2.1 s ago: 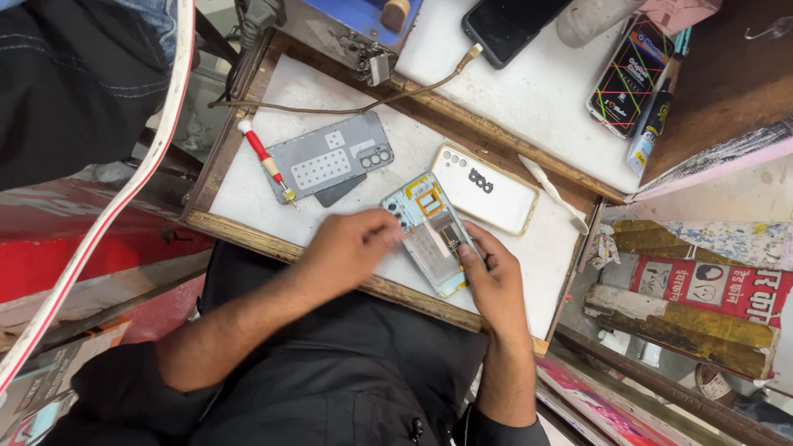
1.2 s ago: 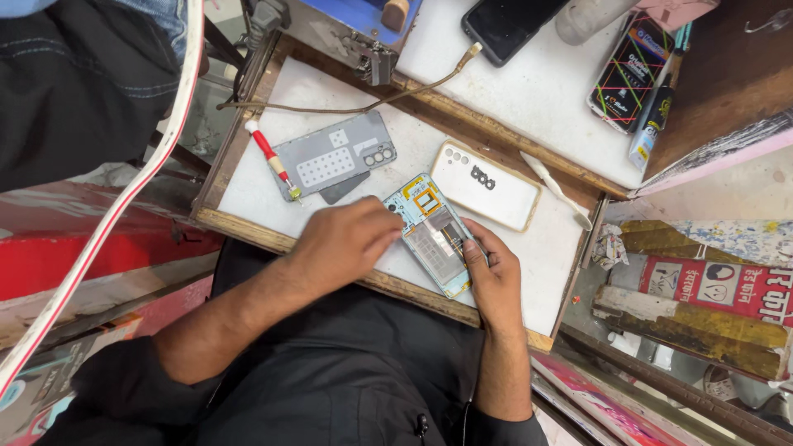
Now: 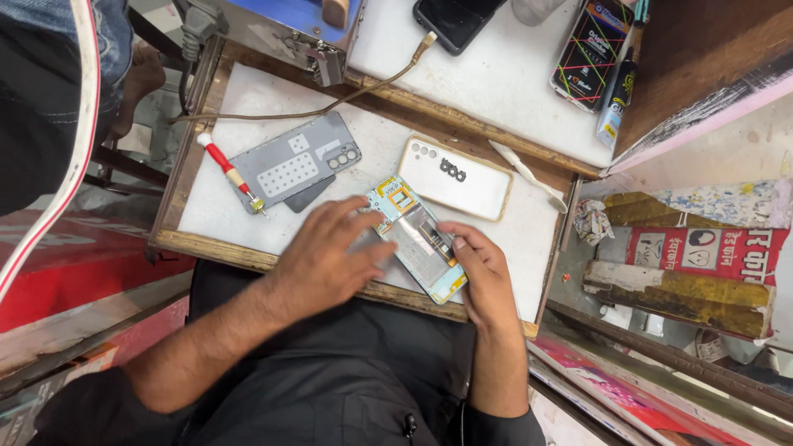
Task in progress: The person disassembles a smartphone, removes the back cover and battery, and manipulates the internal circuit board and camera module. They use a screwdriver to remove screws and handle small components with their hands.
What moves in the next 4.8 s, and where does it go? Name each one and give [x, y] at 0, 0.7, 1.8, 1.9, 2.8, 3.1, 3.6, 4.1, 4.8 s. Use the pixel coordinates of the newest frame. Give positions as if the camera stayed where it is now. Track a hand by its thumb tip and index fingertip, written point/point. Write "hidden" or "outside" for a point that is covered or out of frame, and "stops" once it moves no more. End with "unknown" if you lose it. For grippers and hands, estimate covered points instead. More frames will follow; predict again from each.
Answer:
smartphone body with black screen and circuit board: [419, 239] [413, 222] [422, 220] [423, 222] [445, 248] stops
small flat grey metal piece: [328, 68] [328, 68] [328, 68] [328, 68] [328, 68] [328, 68] [328, 68] [315, 62] [309, 69]
left hand: [378, 273]/[389, 246] [423, 262]/[399, 170] [424, 260]/[417, 170] [428, 260]/[411, 177] [330, 72]/[307, 61] [317, 79]/[312, 66] [315, 51]/[309, 54] [292, 43]/[275, 50] [300, 58]/[298, 56]
right hand: [456, 241]/[439, 229] [442, 255]/[438, 249] [442, 254]/[444, 239] [451, 252]/[450, 230] [522, 242]/[508, 224] [519, 240]/[508, 226] [515, 233]/[504, 218] [514, 236]/[505, 223] [514, 238]/[507, 225]

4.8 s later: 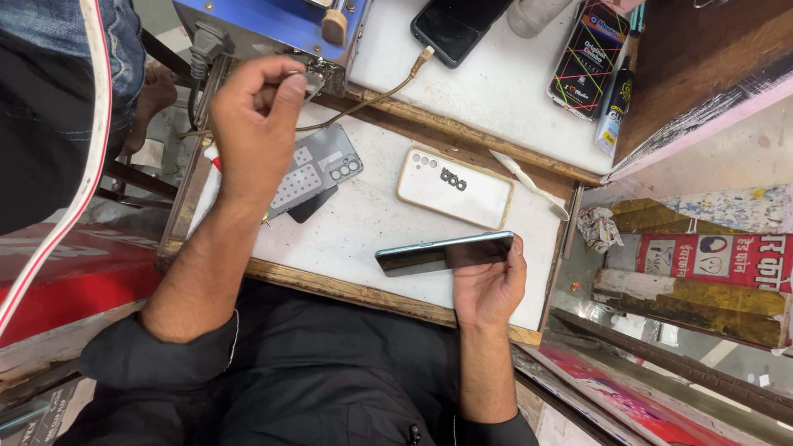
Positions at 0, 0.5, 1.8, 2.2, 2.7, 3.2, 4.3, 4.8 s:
smartphone body with black screen and circuit board: [445, 254] [444, 254] [427, 267] [417, 266] [413, 265] [419, 268] [439, 275] [426, 238]
small metal SIM ejector pin: hidden hidden hidden [317, 65] [311, 77] [382, 229] hidden hidden
left hand: [302, 74]/[300, 72] [312, 85]/[308, 83] [365, 159]/[370, 140] [327, 72]/[307, 64] [311, 81]/[286, 77] [386, 237]/[388, 225] [416, 270]/[437, 249] [430, 261]/[442, 240]
right hand: [515, 245]/[508, 233] [515, 245]/[506, 235] [504, 259]/[482, 258] [485, 256]/[461, 253] [478, 254]/[453, 251] [483, 255]/[455, 254] [471, 251]/[444, 250] [462, 240]/[444, 233]

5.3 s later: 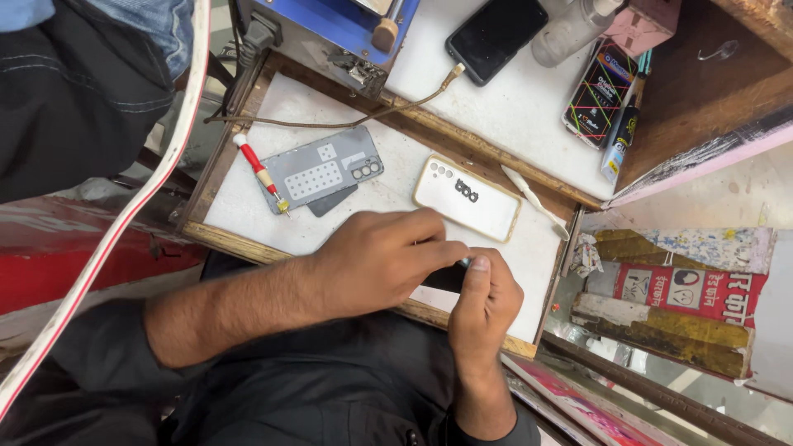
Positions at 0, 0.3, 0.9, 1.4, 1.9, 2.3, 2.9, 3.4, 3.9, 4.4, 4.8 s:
smartphone body with black screen and circuit board: [441, 276] [452, 284] [440, 274] [456, 295] [424, 280] [443, 267] [412, 249] [412, 241] [429, 249] [419, 245] [440, 258]
small metal SIM ejector pin: hidden [445, 273] [428, 294] [385, 175] [347, 70] hidden hidden hidden hidden hidden hidden
left hand: [434, 263]/[459, 249] [442, 280]/[441, 265] [448, 288]/[451, 280] [445, 296]/[447, 282] [348, 75]/[335, 63] [406, 216]/[418, 203] [359, 242]/[393, 212] [370, 242]/[401, 214] [366, 231]/[395, 209] [354, 227]/[381, 214] [370, 265]/[406, 240]
right hand: [483, 257]/[459, 255] [495, 267]/[462, 270] [492, 268]/[458, 274] [492, 276]/[455, 295] [504, 263]/[474, 275] [503, 238]/[481, 236] [424, 255]/[436, 235] [423, 252]/[432, 234] [489, 243]/[482, 231] [467, 240]/[452, 249] [513, 257]/[478, 242]

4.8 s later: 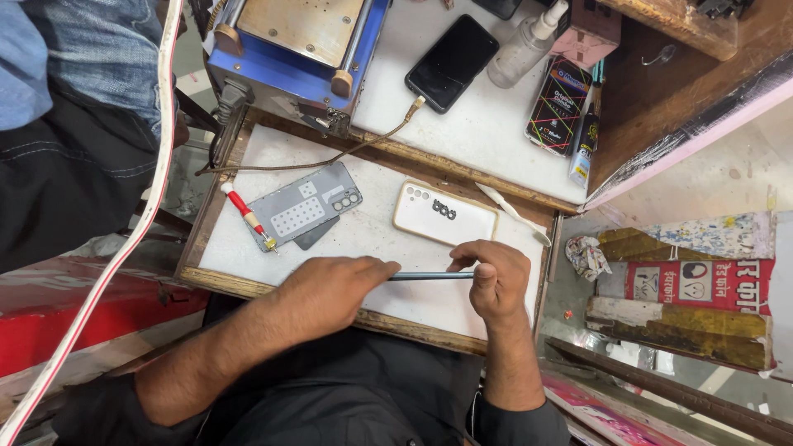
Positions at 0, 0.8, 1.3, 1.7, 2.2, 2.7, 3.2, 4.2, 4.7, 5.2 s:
smartphone body with black screen and circuit board: [421, 276] [433, 261] [409, 245] [411, 245] [414, 251] [421, 253] [415, 255] [414, 277] [415, 271] [442, 267]
left hand: [357, 290]/[389, 263] [377, 304]/[392, 271] [408, 295]/[388, 210] [407, 300]/[388, 208] [408, 306]/[392, 212] [401, 297]/[403, 218] [388, 290]/[412, 227] [379, 305]/[418, 240] [385, 304]/[420, 243] [434, 317]/[435, 241]
right hand: [483, 268]/[457, 257] [402, 285]/[485, 230] [431, 270]/[454, 226] [428, 280]/[455, 230] [436, 274]/[448, 234] [463, 265]/[449, 246] [466, 270]/[446, 254] [478, 256]/[439, 244] [479, 250]/[443, 236] [516, 258]/[465, 222]

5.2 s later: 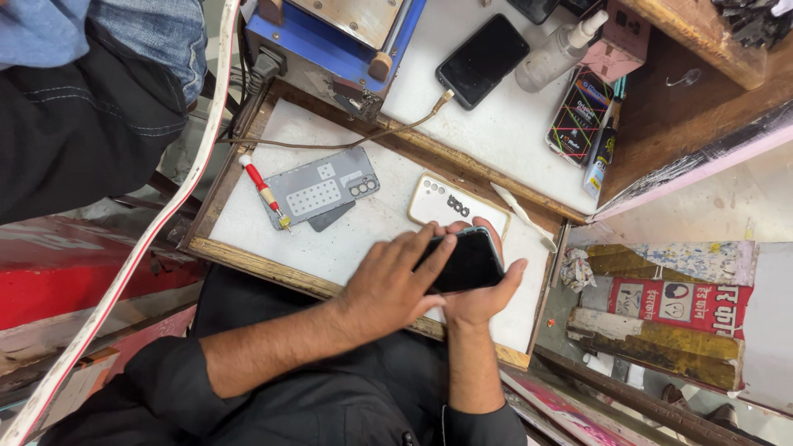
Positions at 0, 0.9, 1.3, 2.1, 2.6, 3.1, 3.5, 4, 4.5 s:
smartphone body with black screen and circuit board: [454, 263] [437, 277] [437, 276] [452, 273] [454, 271] [459, 257] [441, 246] [427, 228] [415, 217]
light blue phone midframe: hidden hidden hidden hidden hidden hidden [452, 268] [448, 270] [492, 236]
red and cream screwdriver: [265, 192] [265, 192] [265, 192] [264, 188] [266, 149] [272, 168] stops
small SIM card tray: hidden hidden [421, 213] [429, 196] [429, 196] [429, 196] [429, 196] hidden hidden
left hand: [441, 311]/[453, 236] [438, 227]/[431, 228] [435, 221]/[430, 225] [289, 194]/[276, 179] [272, 182]/[272, 163] [427, 304]/[446, 249] [415, 270]/[433, 237] [413, 233]/[426, 219] [381, 223]/[401, 209]
right hand: [527, 260]/[479, 220] [498, 220]/[457, 219] [500, 221]/[453, 221] [528, 237]/[489, 228] [530, 238]/[489, 228] [536, 241]/[499, 218] [517, 238]/[488, 213] [513, 237]/[483, 213] [545, 228]/[545, 220]

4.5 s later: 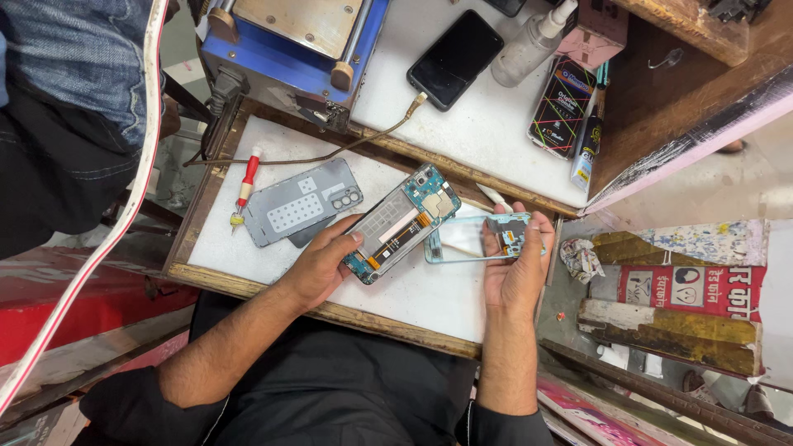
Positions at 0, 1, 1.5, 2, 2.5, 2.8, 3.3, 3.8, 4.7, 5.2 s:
smartphone body with black screen and circuit board: [399, 224] [403, 238] [403, 240] [399, 240] [416, 254] [421, 265] [429, 284] [427, 288] [412, 269] [387, 270]
light blue phone midframe: [481, 238] [462, 229] stops
left hand: [363, 233]/[385, 217] [375, 253]/[397, 224] [377, 262]/[394, 224] [384, 272]/[395, 220] [392, 261]/[392, 208] [383, 278]/[381, 269] [396, 315]/[391, 309] [396, 317]/[401, 309] [380, 313]/[410, 257] [380, 297]/[392, 274]

